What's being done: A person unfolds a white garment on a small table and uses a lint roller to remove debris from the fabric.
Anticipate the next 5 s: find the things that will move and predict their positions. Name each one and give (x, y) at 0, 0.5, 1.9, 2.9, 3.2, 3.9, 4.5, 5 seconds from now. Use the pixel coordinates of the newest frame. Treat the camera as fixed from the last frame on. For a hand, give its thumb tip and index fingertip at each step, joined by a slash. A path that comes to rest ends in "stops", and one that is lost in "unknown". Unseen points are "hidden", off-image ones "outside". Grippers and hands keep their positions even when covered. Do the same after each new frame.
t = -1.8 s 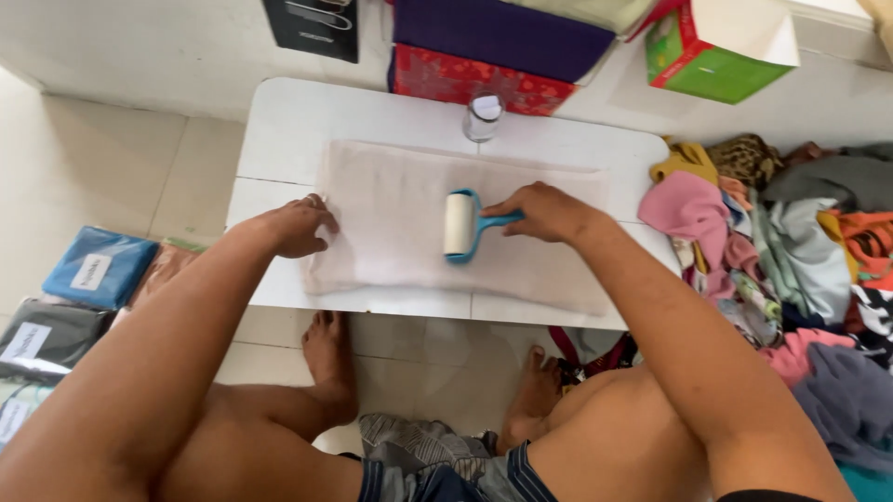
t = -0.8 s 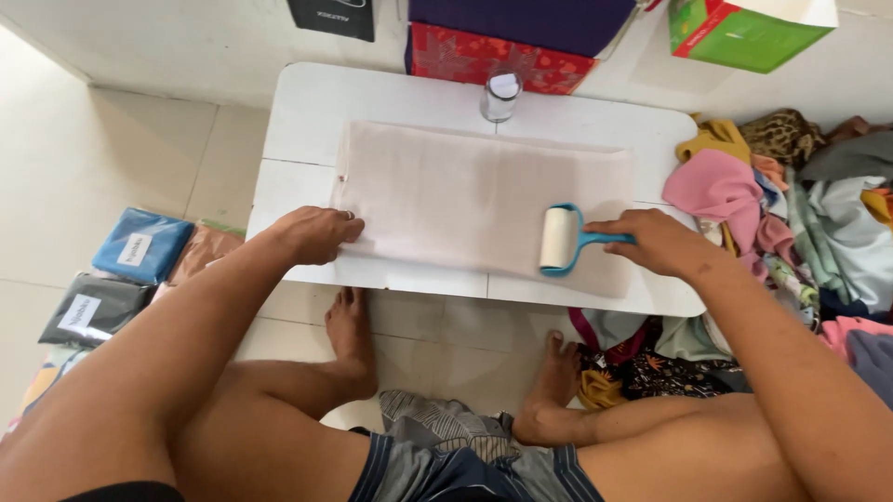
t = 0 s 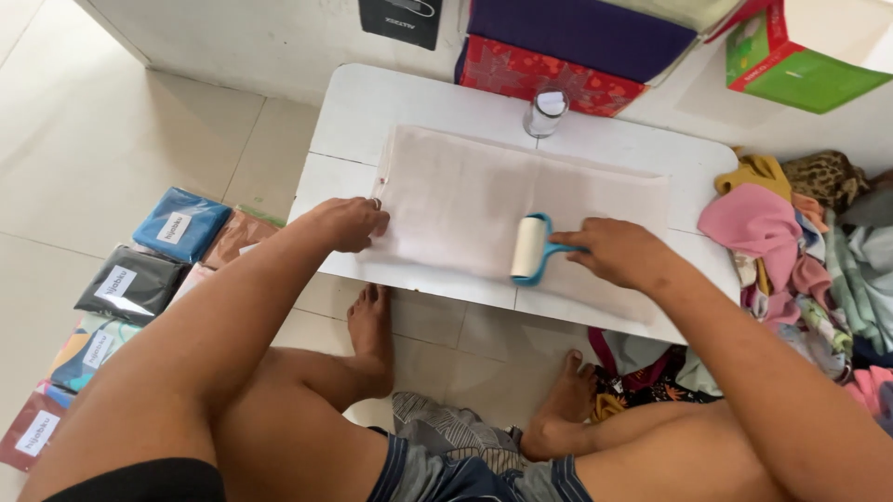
blue lint roller: (536, 248) (374, 221) (673, 277) (656, 255) (658, 316) (533, 182) (405, 149) (618, 196)
left hand: (365, 241)/(376, 232) (358, 190)/(372, 176) (383, 230)/(394, 212) (386, 217)/(401, 201) (390, 218)/(400, 197) (380, 213)/(386, 185) (370, 191)/(371, 145) (378, 215)/(381, 186)
right hand: (571, 255)/(552, 240) (405, 231)/(388, 216) (713, 297)/(702, 276) (681, 263)/(672, 274) (675, 313)/(669, 304) (569, 182)/(549, 172) (445, 161)/(419, 142) (671, 199)/(638, 183)

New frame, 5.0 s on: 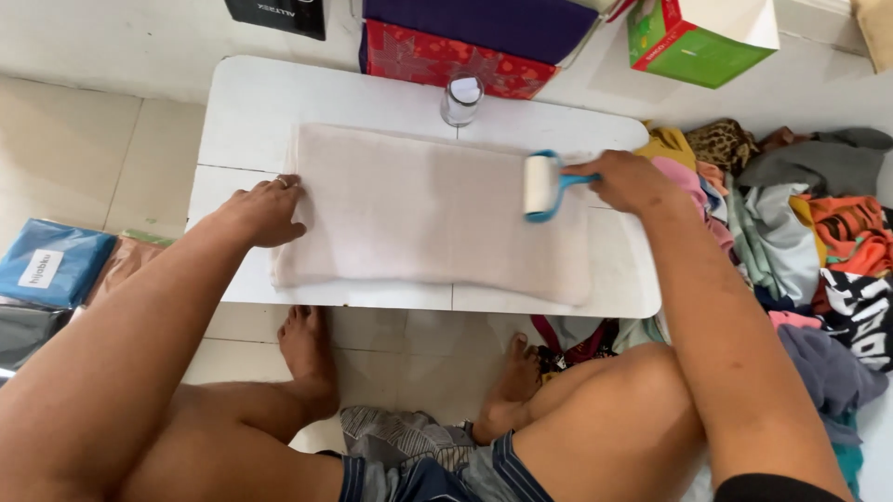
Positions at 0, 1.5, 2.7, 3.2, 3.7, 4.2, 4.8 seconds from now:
blue lint roller: (546, 184) (376, 208) (431, 246) (295, 246) (481, 271) (601, 277) (706, 22)
left hand: (298, 229)/(298, 195) (306, 238)/(309, 207) (298, 212)/(312, 200) (280, 219)/(298, 203) (305, 253)/(312, 230) (310, 238)/(312, 222) (317, 143)/(324, 119)
right hand: (595, 183)/(563, 170) (423, 217)/(391, 203) (469, 244)/(442, 236) (342, 259)/(313, 242) (530, 287)/(501, 265) (654, 293)/(628, 269) (735, 58)/(760, 14)

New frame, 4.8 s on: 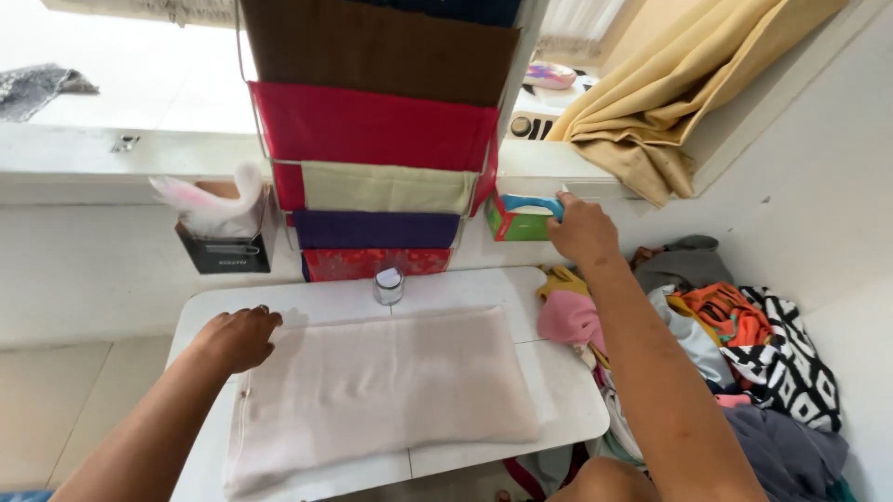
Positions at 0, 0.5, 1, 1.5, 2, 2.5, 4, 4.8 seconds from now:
folded white garment: (380, 393) (380, 393) (384, 381) (389, 361) (384, 324) (384, 397) (385, 395) (375, 403)
left hand: (266, 346)/(272, 324) (273, 345)/(297, 315) (278, 352)/(284, 335) (257, 334)/(250, 325) (225, 383)/(243, 376) (274, 457)/(269, 440) (306, 332)/(302, 324) (349, 397)/(349, 346)
right hand: (552, 222)/(557, 195) (463, 328)/(456, 298) (485, 325)/(485, 315) (531, 303)/(530, 295) (545, 345)/(539, 333) (493, 410)/(492, 399) (459, 317)/(460, 312) (408, 380)/(400, 338)

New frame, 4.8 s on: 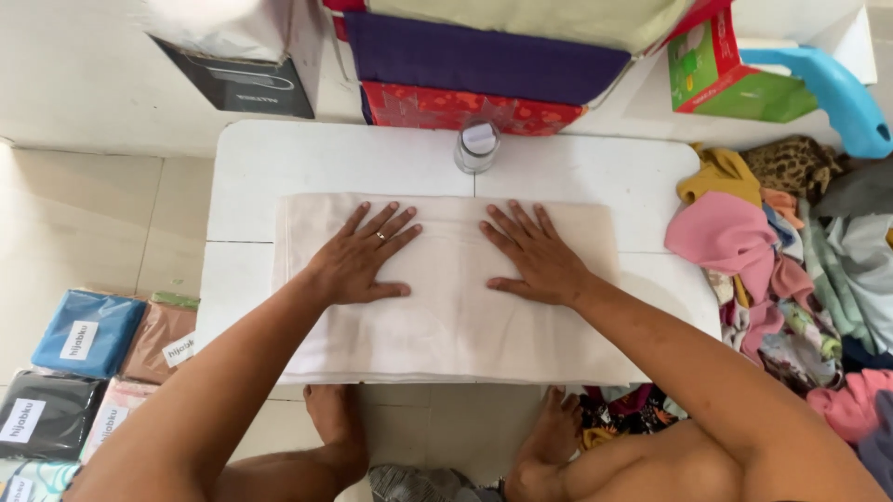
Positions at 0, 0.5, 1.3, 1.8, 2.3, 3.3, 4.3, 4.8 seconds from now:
blue lint roller: (802, 64) (802, 64) (802, 64) (802, 64) (830, 140) (597, 341) (588, 304) (589, 404)
left hand: (412, 292)/(417, 227) (374, 307)/(370, 228) (352, 338)/(360, 243) (379, 276)/(384, 230) (502, 310)/(488, 256) (490, 326)/(470, 267) stops
right hand: (485, 284)/(482, 227) (503, 289)/(508, 214) (552, 352)/(538, 260) (746, 180)/(839, 153) (855, 202)/(891, 137) (607, 369)/(614, 341) (589, 339)/(603, 306) (614, 441)/(612, 398)

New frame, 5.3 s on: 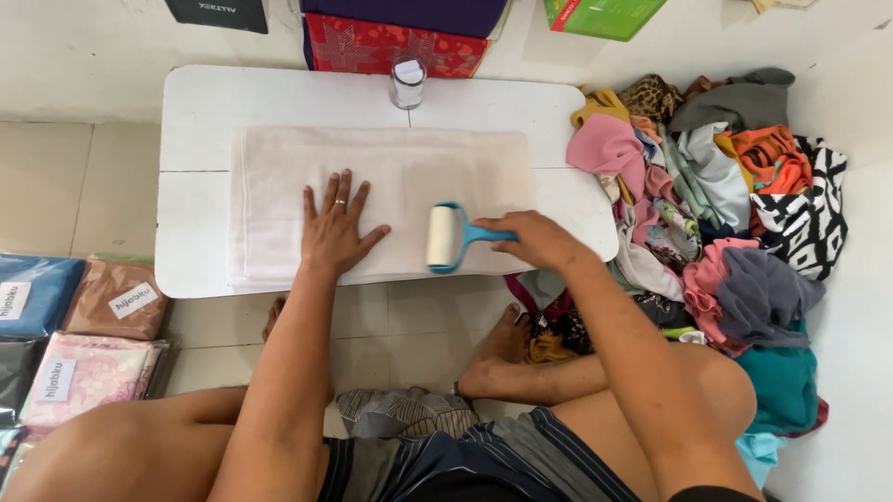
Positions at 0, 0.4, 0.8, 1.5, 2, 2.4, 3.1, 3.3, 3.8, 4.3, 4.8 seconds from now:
blue lint roller: (449, 237) (476, 243) (469, 242) (441, 235) (404, 234) (307, 251) (282, 232) (381, 198) (270, 200) (328, 164) (228, 134)
left hand: (391, 226)/(366, 186) (391, 227)/(367, 186) (391, 227)/(369, 187) (337, 234)/(345, 215) (278, 259)/(278, 248) (238, 259)/(241, 254) (233, 240)/(245, 222) (249, 251)/(258, 240) (237, 210)/(246, 204) (258, 204)/(270, 196) (249, 175)/(259, 167)
right hand: (493, 245)/(474, 223) (508, 247)/(497, 228) (501, 242)/(488, 226) (480, 230)/(460, 218) (444, 235)/(424, 221) (350, 253)/(328, 232) (320, 223)/(308, 208) (417, 194)/(401, 183) (309, 200)/(293, 182) (370, 162)/(355, 145) (267, 139)/(251, 125)

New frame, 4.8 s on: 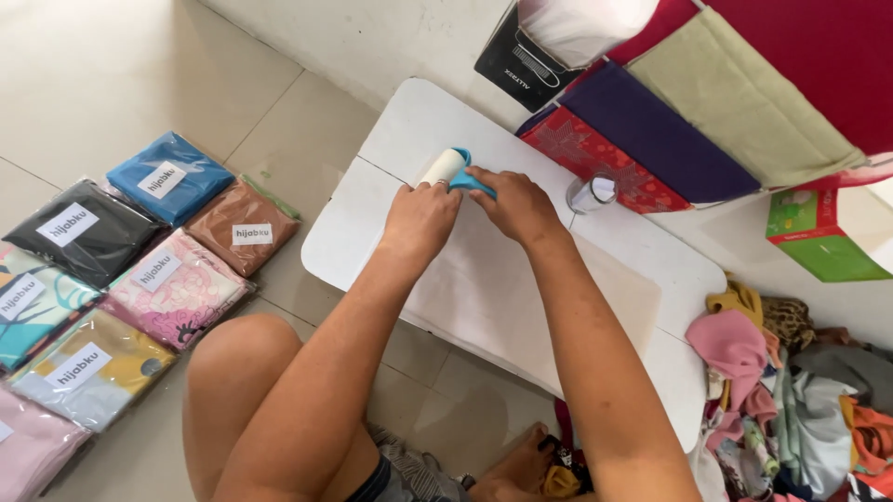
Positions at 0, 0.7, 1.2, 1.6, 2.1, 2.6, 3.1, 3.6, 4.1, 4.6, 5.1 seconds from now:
blue lint roller: (448, 172) (575, 262) (664, 322) (630, 340) (658, 300) (640, 405) (569, 293) (660, 353) (575, 347) (640, 382) (624, 406)
left hand: (437, 209)/(447, 207) (449, 253)/(465, 233) (454, 254)/(459, 235) (468, 269)/(471, 244) (467, 279)/(469, 251) (459, 285)/(462, 250) (430, 278)/(423, 243) (414, 278)/(405, 257) (430, 305)/(435, 275) (426, 308)/(431, 279) (426, 318)/(415, 302)
right hand: (475, 192)/(467, 171) (614, 281)/(602, 257) (700, 349)/(695, 329) (647, 366)/(651, 354) (665, 339)/(675, 315) (666, 421)/(661, 406) (606, 321)/(592, 296) (702, 377)/(683, 351) (613, 377)/(597, 347) (676, 418)/(660, 382) (665, 441)/(650, 405)

